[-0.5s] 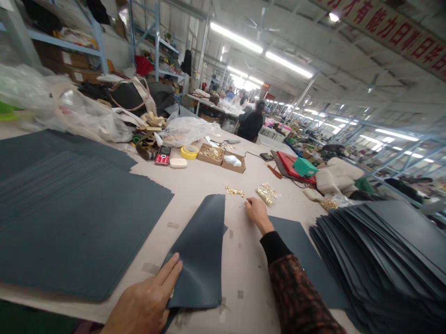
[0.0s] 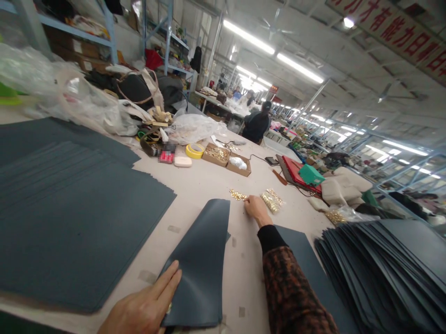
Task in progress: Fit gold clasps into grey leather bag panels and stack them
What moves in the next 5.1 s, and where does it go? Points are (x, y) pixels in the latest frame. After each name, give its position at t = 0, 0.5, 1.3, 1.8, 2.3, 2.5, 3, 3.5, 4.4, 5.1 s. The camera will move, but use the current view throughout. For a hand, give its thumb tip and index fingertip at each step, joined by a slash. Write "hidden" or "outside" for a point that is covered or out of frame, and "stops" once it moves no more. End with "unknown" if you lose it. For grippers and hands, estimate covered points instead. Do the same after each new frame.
grey leather panel: (201, 264) (200, 267) (170, 284) (157, 282) (164, 277) (183, 271) (281, 280) (303, 278) (236, 257) (236, 257)
handful of gold clasps: hidden hidden hidden hidden hidden (165, 306) outside (173, 321) (149, 309) outside
small gold clasp: hidden hidden hidden hidden (174, 272) (174, 268) (256, 263) (304, 277) hidden hidden
left hand: (149, 306)/(180, 274) (147, 309)/(180, 274) (158, 317)/(177, 286) (159, 314)/(175, 289) (156, 308)/(176, 290) (153, 306)/(177, 285) outside/(203, 317) (192, 324)/(190, 314) (165, 305)/(164, 328) unknown
right hand: (248, 201)/(246, 203) (246, 202)/(244, 203) (189, 260)/(189, 263) (177, 270)/(175, 277) (176, 271)/(176, 271) (187, 260)/(194, 248) (283, 251)/(283, 228) (316, 268)/(311, 253) (259, 244)/(257, 238) unknown

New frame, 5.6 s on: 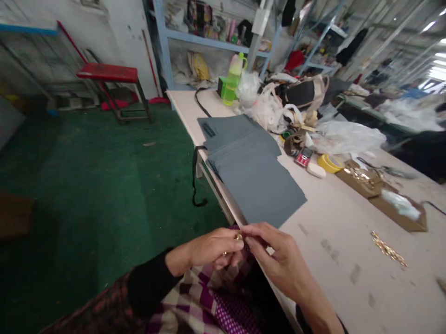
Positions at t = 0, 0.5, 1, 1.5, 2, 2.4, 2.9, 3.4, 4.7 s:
grey leather panel: (259, 188) (259, 188) (259, 188) (259, 188) (259, 188) (259, 188) (257, 196) (272, 248) (328, 271)
handful of gold clasps: (237, 239) (235, 253) (232, 245) (237, 237) (236, 238) (239, 235) (228, 220) (227, 236) (279, 270)
left hand: (245, 245)/(235, 261) (241, 263)/(228, 275) (237, 254)/(228, 267) (234, 253)/(228, 253) (241, 255)/(234, 259) (247, 250)/(240, 253) (242, 225)/(246, 220) (250, 242)/(248, 241) (269, 259)/(289, 250)
right hand: (251, 239)/(238, 232) (249, 251)/(233, 244) (247, 246)/(232, 239) (246, 240)/(234, 229) (247, 243)/(235, 234) (247, 231)/(239, 229) (271, 202)/(264, 202) (272, 253)/(269, 253) (380, 263)/(372, 255)

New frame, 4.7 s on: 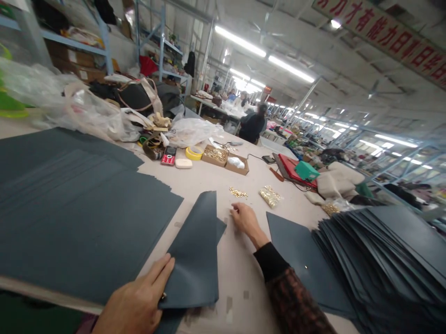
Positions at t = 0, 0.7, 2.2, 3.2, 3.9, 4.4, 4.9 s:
grey leather panel: (195, 255) (195, 253) (193, 258) (307, 272) (284, 243) stops
grey leather panel: (98, 227) (98, 227) (98, 227) (98, 227) (98, 227) (98, 227) (100, 244)
handful of gold clasps: (163, 297) (166, 298) (161, 302) (186, 312) (114, 318) (41, 324) outside
small gold clasp: hidden hidden (162, 264) (309, 273) hidden hidden hidden
left hand: (145, 301)/(173, 261) (145, 310)/(175, 263) (153, 293)/(171, 277) (204, 301)/(205, 318) (133, 305)/(146, 286) (50, 316)/(78, 270) (18, 311)/(50, 290)
right hand: (233, 210)/(231, 207) (238, 195)/(238, 197) (167, 264)/(171, 262) (313, 251)/(313, 243) (112, 328)/(128, 328) outside (89, 245)/(97, 244)

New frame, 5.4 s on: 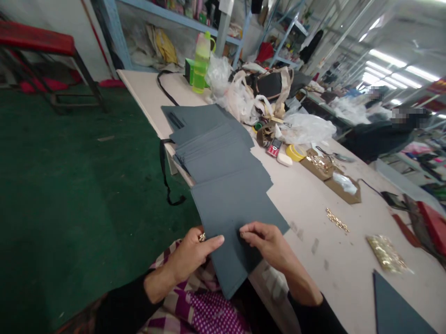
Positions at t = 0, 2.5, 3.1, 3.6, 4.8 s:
grey leather panel: (237, 227) (282, 250) (292, 253) (292, 253) (298, 260)
handful of gold clasps: (202, 238) hidden hidden (260, 271) (261, 273)
small gold clasp: hidden hidden (331, 248) (269, 243) (278, 248)
left hand: (226, 236)/(229, 228) (235, 258)/(264, 245) (251, 261)/(272, 248) (255, 262)/(268, 257) (263, 265)/(279, 265)
right hand: (243, 235)/(240, 237) (346, 226)/(343, 224) (336, 246)/(332, 242) (271, 245)/(270, 247) (304, 253)/(318, 239)

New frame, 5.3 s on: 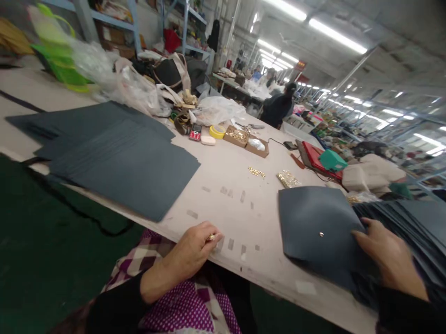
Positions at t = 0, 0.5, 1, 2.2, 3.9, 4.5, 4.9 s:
grey leather panel: (143, 173) (143, 173) (143, 173) (145, 186) (222, 214) hidden hidden
handful of gold clasps: (212, 238) (207, 232) hidden (110, 233) hidden hidden hidden
small gold clasp: (321, 234) (320, 245) stops
left hand: (221, 234)/(220, 246) (204, 233)/(209, 240) (185, 236)/(191, 239) (126, 219)/(131, 217) (192, 232)/(209, 212) unknown
right hand: (348, 225)/(352, 218) (216, 232)/(209, 230) (196, 233)/(189, 237) (162, 186)/(160, 190) unknown

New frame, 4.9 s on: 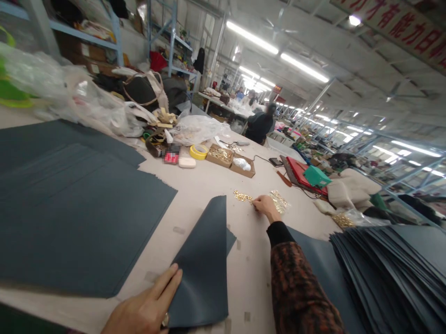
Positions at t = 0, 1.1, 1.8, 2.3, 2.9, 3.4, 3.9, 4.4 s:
grey leather panel: hidden (191, 267) (195, 265) (218, 271) (283, 265) stops
grey leather panel: (94, 230) (94, 230) (94, 230) (94, 230) (94, 230) (94, 230) (99, 227) (103, 278)
handful of gold clasps: hidden hidden (167, 325) (183, 329) (191, 315) outside outside outside
small gold clasp: (252, 202) (173, 274) (173, 274) (194, 280) hidden hidden hidden hidden
right hand: (254, 201)/(255, 206) (177, 273)/(175, 280) (175, 274)/(180, 272) (234, 254)/(239, 230) (288, 286)/(283, 277) (123, 330)/outside (100, 236)/(98, 240) (94, 283)/(108, 279)

